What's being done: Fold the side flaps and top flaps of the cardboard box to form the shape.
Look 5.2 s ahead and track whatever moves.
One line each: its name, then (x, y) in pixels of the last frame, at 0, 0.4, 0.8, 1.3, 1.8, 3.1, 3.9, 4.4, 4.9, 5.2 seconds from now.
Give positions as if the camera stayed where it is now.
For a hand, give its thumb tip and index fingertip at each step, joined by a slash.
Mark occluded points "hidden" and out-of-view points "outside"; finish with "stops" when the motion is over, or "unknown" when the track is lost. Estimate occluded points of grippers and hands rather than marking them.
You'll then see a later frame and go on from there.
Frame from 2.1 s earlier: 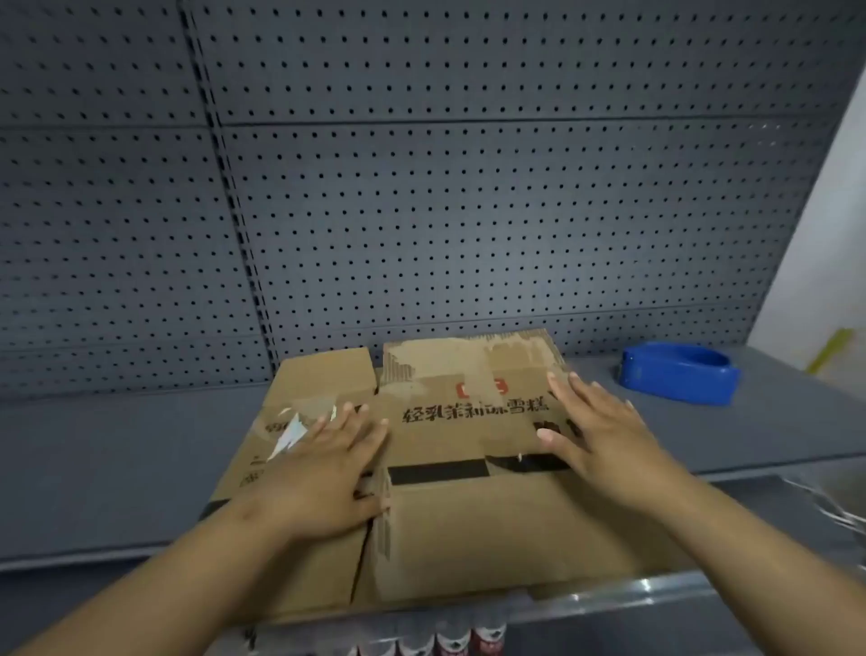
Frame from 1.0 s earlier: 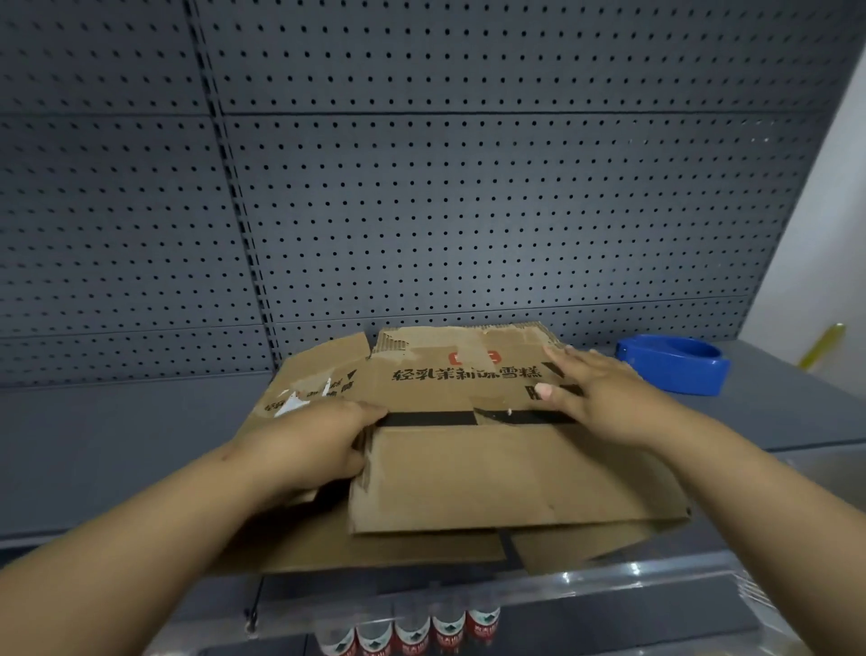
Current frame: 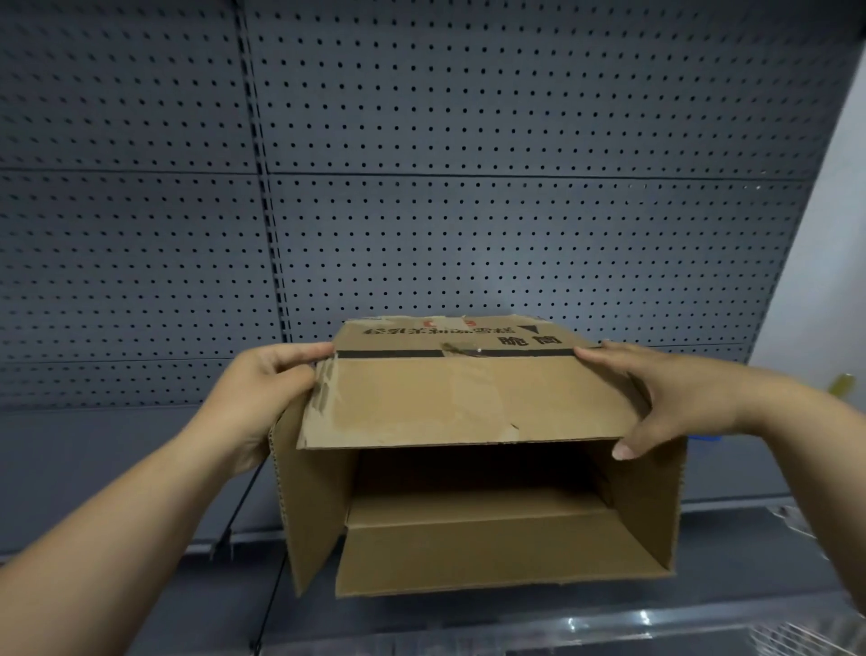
brown cardboard box: (474, 440) (494, 446) (505, 448) (515, 450) (505, 445) (473, 435) (480, 436) (471, 425) (476, 416) (471, 414)
left hand: (316, 370)/(344, 344) (322, 353)/(326, 307) (370, 418)/(382, 340) (385, 405)/(390, 347) (387, 413)/(379, 335) (383, 449)/(390, 372) (416, 446)/(397, 364) (416, 446)/(397, 362) (474, 466)/(432, 351) (526, 510)/(504, 367)
right hand: (609, 458)/(567, 346) (622, 313)/(619, 329) (638, 319)/(663, 317) (693, 419)/(629, 369) (632, 430)/(619, 372) (563, 434)/(576, 360) (524, 543)/(535, 404) (523, 527)/(520, 403) (524, 462)/(535, 357) (542, 472)/(548, 359)

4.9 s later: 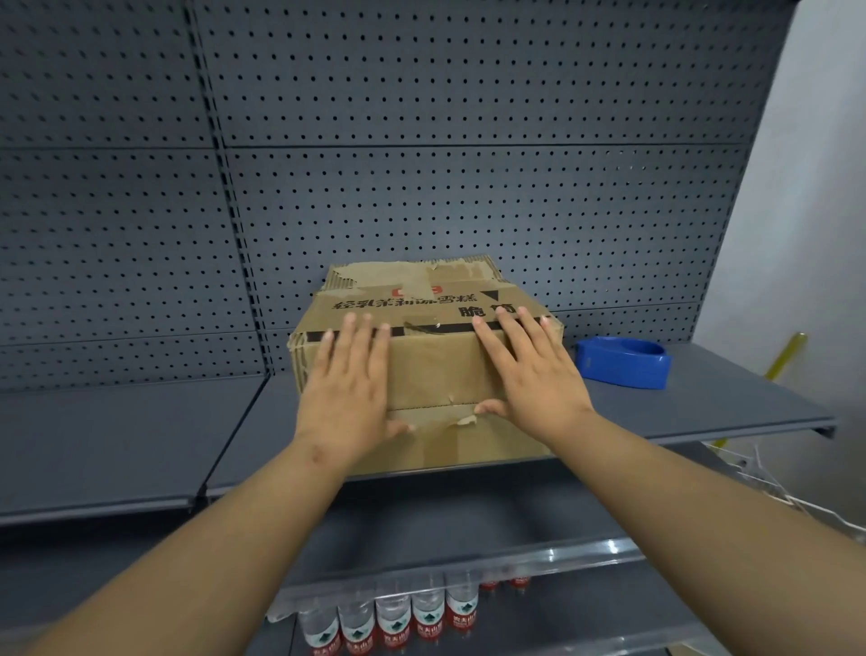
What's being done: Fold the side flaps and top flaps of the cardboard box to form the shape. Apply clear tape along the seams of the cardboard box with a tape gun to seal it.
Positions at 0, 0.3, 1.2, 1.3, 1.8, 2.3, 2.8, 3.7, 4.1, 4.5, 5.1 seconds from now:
brown cardboard box: (426, 368) (424, 367) (452, 350) (454, 350) (456, 348) (454, 351) (444, 362) (446, 365) stops
blue tape gun: (622, 363) (622, 363) (622, 363) (622, 363) (627, 355) (625, 310) (612, 272) (538, 409) (468, 420) (430, 427) (430, 427)
left hand: (425, 412)/(380, 308) (476, 451)/(450, 322) (510, 432)/(511, 318) (508, 431)/(511, 318) (508, 430)/(507, 327) (515, 418)/(503, 330) (505, 429)/(494, 336) (405, 437)/(400, 350) (372, 433)/(375, 350) (347, 426)/(359, 346) (349, 400)/(355, 381)
right hand: (474, 409)/(480, 312) (490, 417)/(492, 314) (596, 338)/(608, 303) (598, 351)/(609, 315) (606, 367)/(602, 338) (596, 315)/(604, 284) (567, 279)/(579, 223) (504, 451)/(507, 393) (445, 480)/(447, 418) (405, 423)/(405, 365) (404, 421)/(408, 364)

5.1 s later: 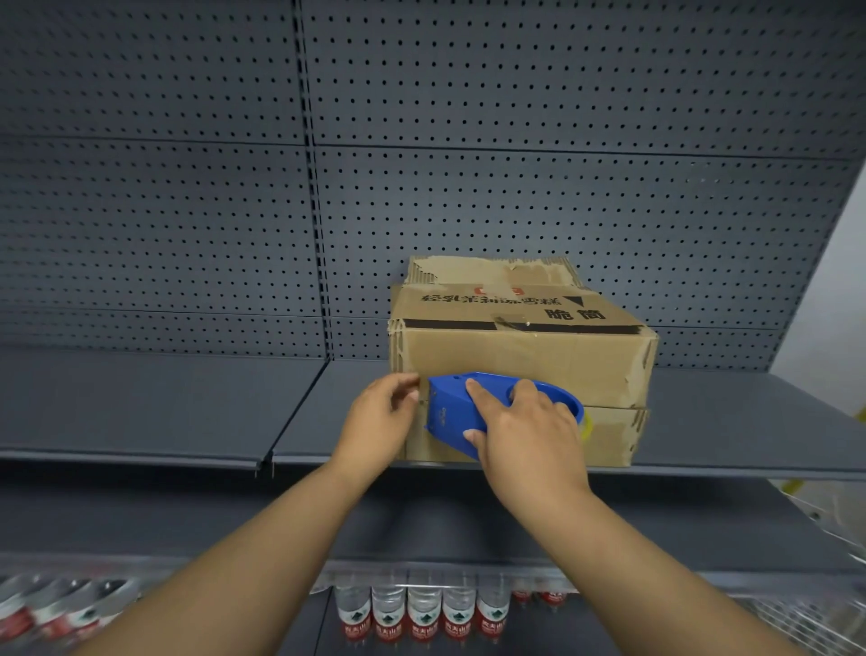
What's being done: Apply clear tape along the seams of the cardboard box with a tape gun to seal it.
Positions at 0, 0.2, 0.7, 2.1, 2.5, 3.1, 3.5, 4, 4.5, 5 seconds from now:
blue tape gun: (503, 415) (503, 415) (508, 418) (508, 420) (502, 424) (489, 418) (484, 418) (484, 423) (479, 423) (464, 421)
left hand: (412, 387)/(418, 370) (419, 383)/(437, 382) (427, 378)/(447, 370) (439, 395)/(454, 391) (437, 402)/(440, 389) (429, 391)/(439, 385) (424, 392)/(438, 393) (421, 387)/(435, 392) (413, 391)/(427, 395) (393, 389)/(409, 395)
right hand: (467, 412)/(473, 357) (465, 412)/(472, 357) (471, 416)/(478, 361) (482, 418)/(487, 360) (476, 421)/(477, 362) (469, 410)/(472, 354) (465, 408)/(464, 352) (466, 411)/(463, 356) (463, 410)/(459, 354) (444, 412)/(440, 353)

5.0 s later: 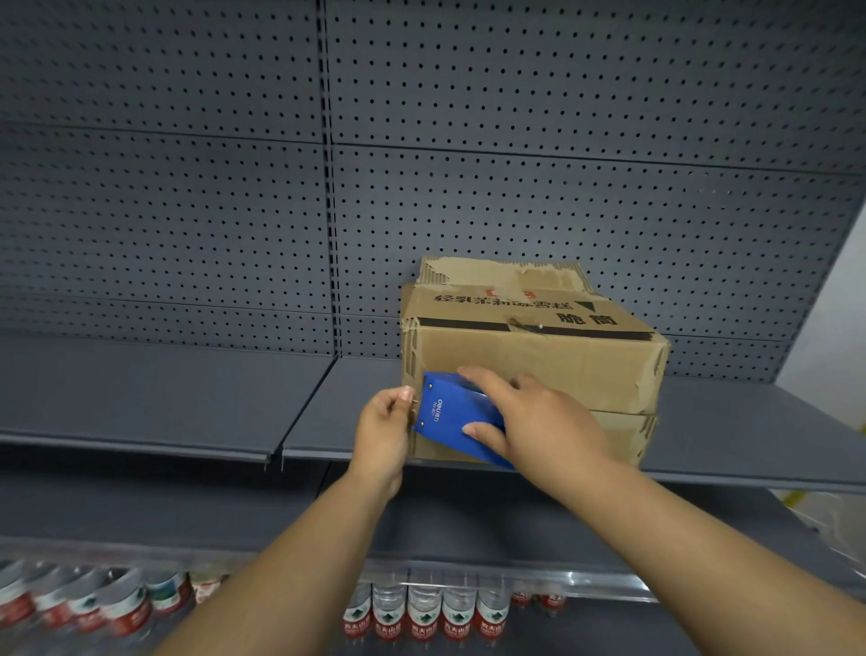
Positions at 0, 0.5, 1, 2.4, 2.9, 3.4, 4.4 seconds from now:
blue tape gun: (480, 419) (475, 416) (489, 413) (493, 415) (496, 413) (503, 410) (543, 410)
right hand: (460, 411)/(457, 352) (483, 454)/(463, 352) (499, 427)/(464, 344) (508, 423)/(462, 346) (507, 428)/(468, 344) (504, 429)/(453, 375) (545, 434)/(493, 376)

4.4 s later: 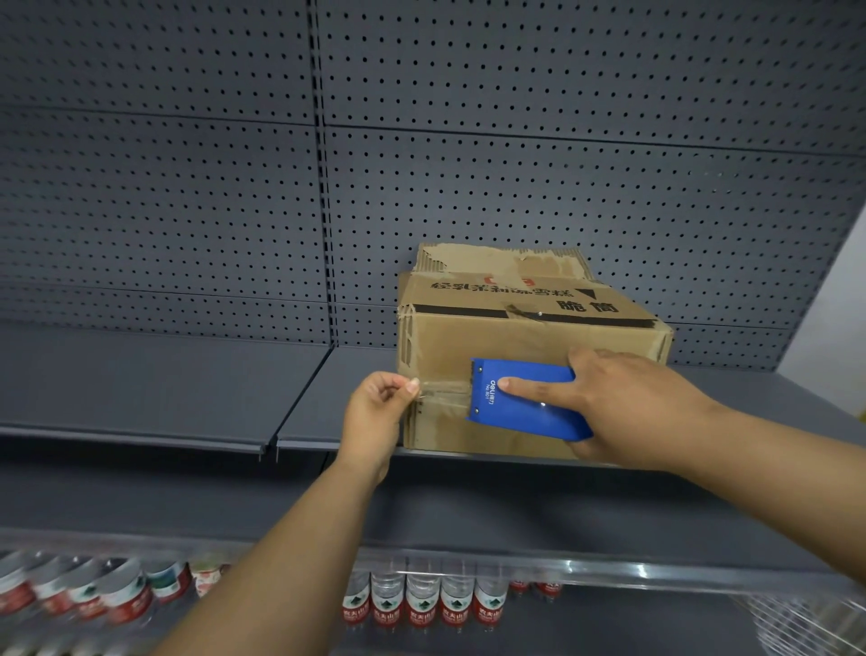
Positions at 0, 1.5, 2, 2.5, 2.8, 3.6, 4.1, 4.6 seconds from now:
blue tape gun: (541, 400) (524, 403) (515, 408) stops
left hand: (415, 380)/(413, 384) (407, 382)/(406, 388) (404, 381)/(400, 385) (399, 372)/(404, 376) (403, 374)/(398, 364) (415, 387)/(407, 376) (418, 356)/(384, 336) (431, 357)/(420, 351)
right hand: (543, 425)/(489, 365) (517, 419)/(474, 358) (508, 424)/(465, 363) (505, 419)/(462, 361) (505, 422)/(463, 360) (504, 420)/(460, 361) (507, 421)/(457, 367) (516, 419)/(462, 373)

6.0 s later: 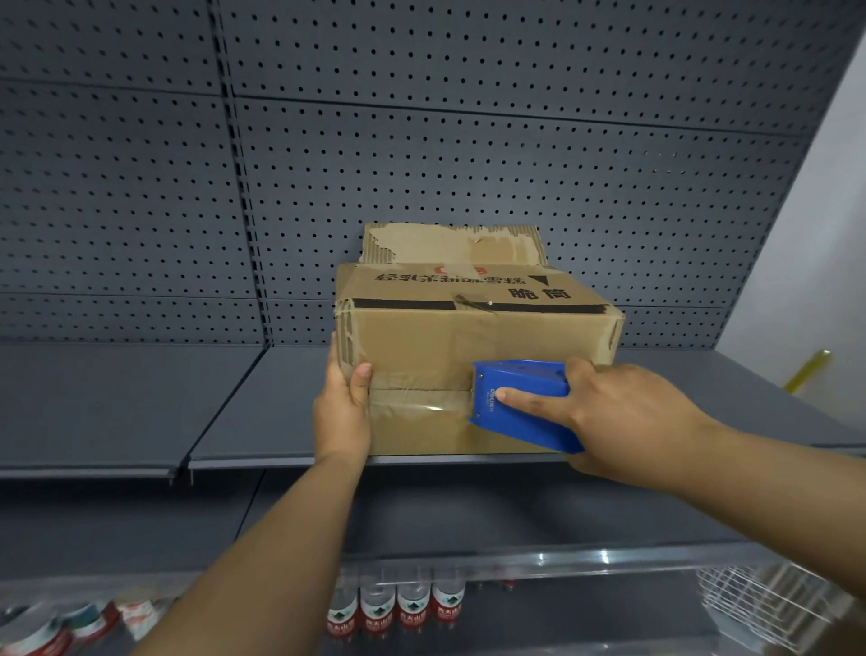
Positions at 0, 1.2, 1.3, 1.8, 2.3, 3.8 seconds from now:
brown cardboard box: (474, 341) (475, 343) (475, 342) (481, 340) (485, 341) (506, 344)
blue tape gun: (541, 404) (542, 408) (543, 408) (543, 406) (554, 408) (636, 410)
left hand: (363, 357)/(345, 336) (431, 381)/(413, 322) (448, 379)/(446, 324) (457, 383)/(449, 325) (456, 381)/(448, 325) (464, 380)/(454, 319)
right hand: (554, 427)/(489, 373) (539, 413)/(474, 366) (538, 411)/(473, 364) (544, 418)/(481, 373) (557, 429)/(499, 380) (634, 421)/(566, 376)

